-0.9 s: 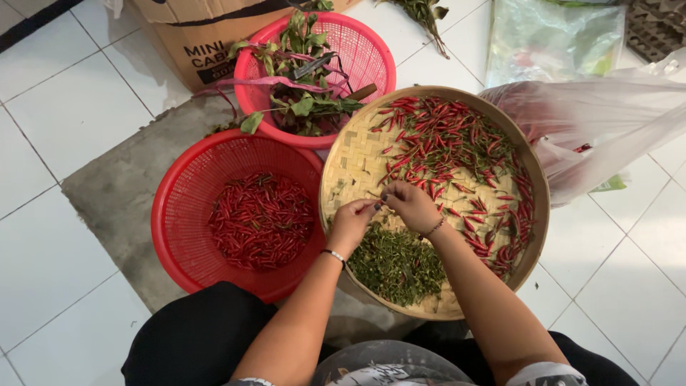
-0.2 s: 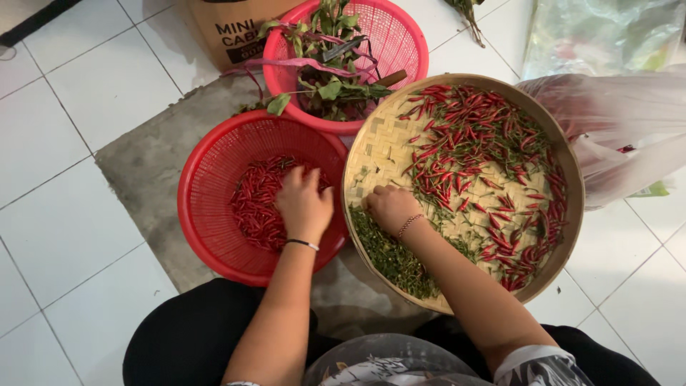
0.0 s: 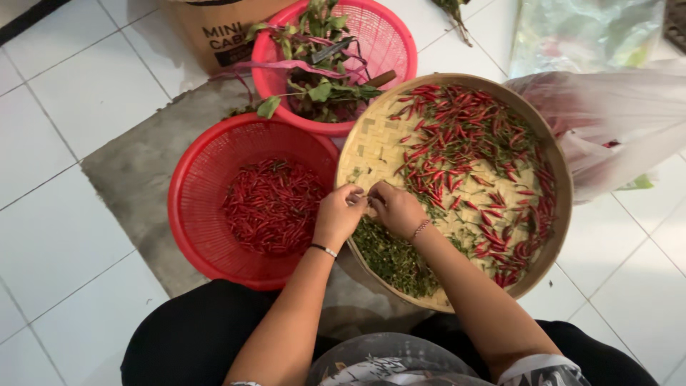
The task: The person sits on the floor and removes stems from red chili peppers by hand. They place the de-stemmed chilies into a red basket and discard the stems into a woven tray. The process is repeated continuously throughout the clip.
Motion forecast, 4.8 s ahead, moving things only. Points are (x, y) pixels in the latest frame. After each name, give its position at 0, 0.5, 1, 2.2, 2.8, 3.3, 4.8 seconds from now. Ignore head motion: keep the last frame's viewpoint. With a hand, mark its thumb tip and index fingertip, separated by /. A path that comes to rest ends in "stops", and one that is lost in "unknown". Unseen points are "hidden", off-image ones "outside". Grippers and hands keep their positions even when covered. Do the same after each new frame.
small handful of red chili peppers: hidden (382, 204) (408, 213) (408, 215) (397, 204) (383, 206) (393, 214)
left hand: (364, 199)/(360, 191) (376, 198)/(379, 200) (416, 221)/(417, 212) (418, 222)/(418, 220) (408, 206)/(410, 200) (384, 190)/(389, 201) (398, 203)/(400, 210)
right hand: (372, 202)/(372, 196) (427, 217)/(416, 212) (432, 212)/(430, 207) (430, 210)/(430, 213) (433, 207)/(435, 206) (431, 202)/(428, 200) (413, 219)/(410, 212)

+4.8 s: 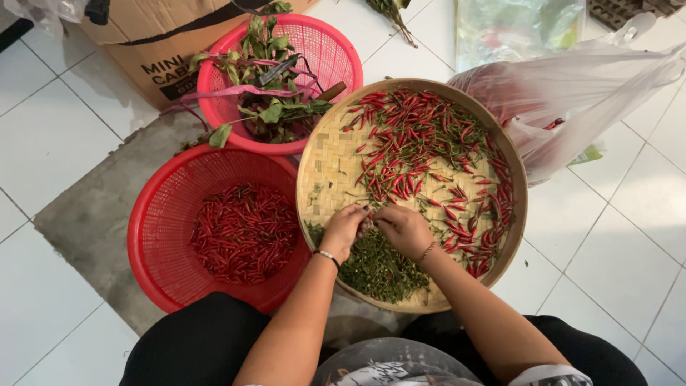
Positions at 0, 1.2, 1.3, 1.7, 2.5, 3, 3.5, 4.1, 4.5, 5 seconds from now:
small handful of red chili peppers: (363, 221) hidden hidden (327, 208) (352, 221) (358, 228) (365, 215) (363, 218) (357, 222) (364, 213)
red chili pepper: hidden hidden hidden hidden hidden (411, 186) (399, 198) (384, 211) hidden hidden
red chili pepper: hidden hidden hidden hidden hidden hidden hidden hidden (405, 185) (381, 211)
left hand: (367, 209)/(370, 215) (380, 220)/(381, 225) (380, 221)/(379, 226) (327, 192)/(335, 193) (356, 209)/(357, 217) (367, 211)/(372, 207) (367, 205)/(369, 208) (379, 221)/(377, 215) (362, 205)/(364, 212) (377, 212)/(380, 206)
right hand: (380, 223)/(377, 217) (386, 217)/(386, 216) (393, 211)/(394, 210) (375, 213)/(369, 209) (386, 231)/(381, 231) (416, 191)/(417, 188) (394, 220)/(404, 218) (385, 215)/(384, 213) (406, 197)/(409, 202) (390, 217)/(391, 214)

